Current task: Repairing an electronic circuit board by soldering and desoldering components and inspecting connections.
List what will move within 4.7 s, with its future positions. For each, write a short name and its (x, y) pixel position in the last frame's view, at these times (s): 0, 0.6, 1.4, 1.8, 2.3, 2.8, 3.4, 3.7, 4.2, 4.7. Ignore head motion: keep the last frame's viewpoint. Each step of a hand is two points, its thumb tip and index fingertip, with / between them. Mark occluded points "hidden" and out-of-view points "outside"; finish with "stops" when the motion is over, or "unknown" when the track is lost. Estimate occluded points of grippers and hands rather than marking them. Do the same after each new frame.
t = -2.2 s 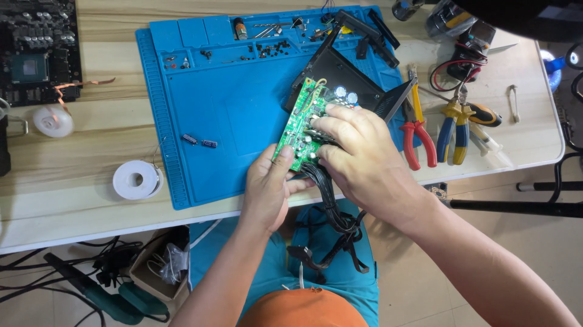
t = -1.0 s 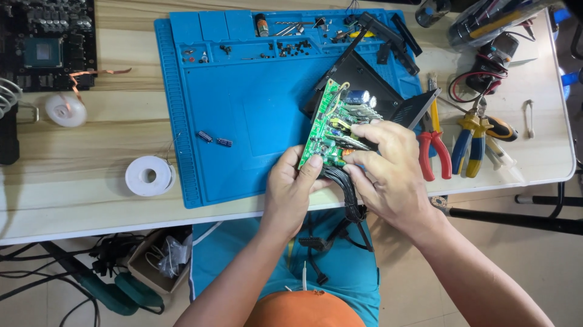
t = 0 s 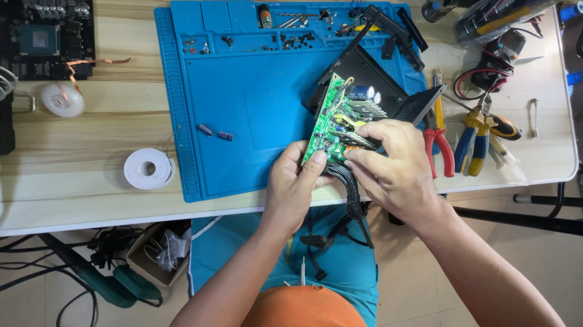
left hand: (321, 150)/(325, 143) (323, 151)/(325, 143) (326, 153)/(326, 143) stops

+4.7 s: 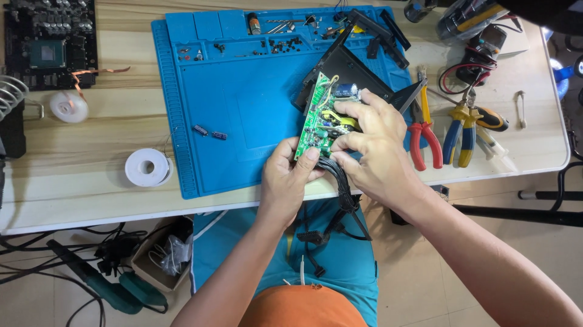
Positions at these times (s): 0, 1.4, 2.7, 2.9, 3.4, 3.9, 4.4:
left hand: (316, 146)/(315, 139) (306, 144)/(315, 141) stops

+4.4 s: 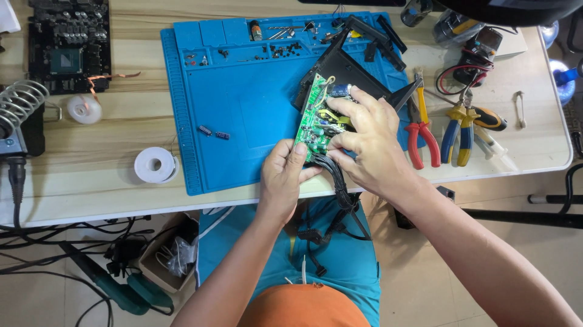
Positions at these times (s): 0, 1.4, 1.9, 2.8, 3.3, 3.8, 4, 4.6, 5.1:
left hand: (302, 143)/(312, 147) (309, 148)/(309, 142) (312, 150)/(311, 142) (312, 151)/(310, 144) (312, 151)/(311, 144) (324, 163)/(316, 141) stops
right hand: (325, 150)/(332, 151) (323, 152)/(331, 152) (326, 152)/(333, 154) (327, 152)/(334, 154) (326, 151)/(333, 153) (335, 153)/(341, 153) (336, 154)/(340, 154) (337, 154)/(341, 155) (345, 162)/(341, 160)

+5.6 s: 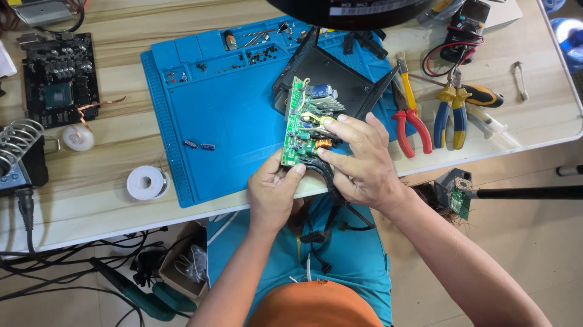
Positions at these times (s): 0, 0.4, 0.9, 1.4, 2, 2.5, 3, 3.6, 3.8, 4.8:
green circuit board with black cable bundle: (311, 123) (311, 122) (309, 123) (309, 124) (308, 124) (309, 126) (309, 126) (304, 119) (301, 115) (306, 105)
small green capacitor: hidden hidden hidden hidden hidden (328, 184) (328, 186) (372, 240) (376, 237) (358, 152)
left hand: (301, 164)/(293, 142) (302, 163)/(296, 142) (300, 164)/(294, 142) (300, 164)/(294, 143) (298, 163)/(293, 143) (300, 163)/(293, 144) (298, 162)/(291, 143) (286, 157)/(282, 138) (283, 153)/(280, 134) (290, 144)/(282, 128)
right hand: (334, 162)/(318, 157) (329, 153)/(319, 154) (312, 156)/(310, 151) (316, 156)/(310, 149) (325, 162)/(324, 155) (326, 186)/(329, 184) (327, 188)/(332, 186) (370, 241)/(370, 241) (376, 238)/(374, 237) (359, 153)/(358, 151)

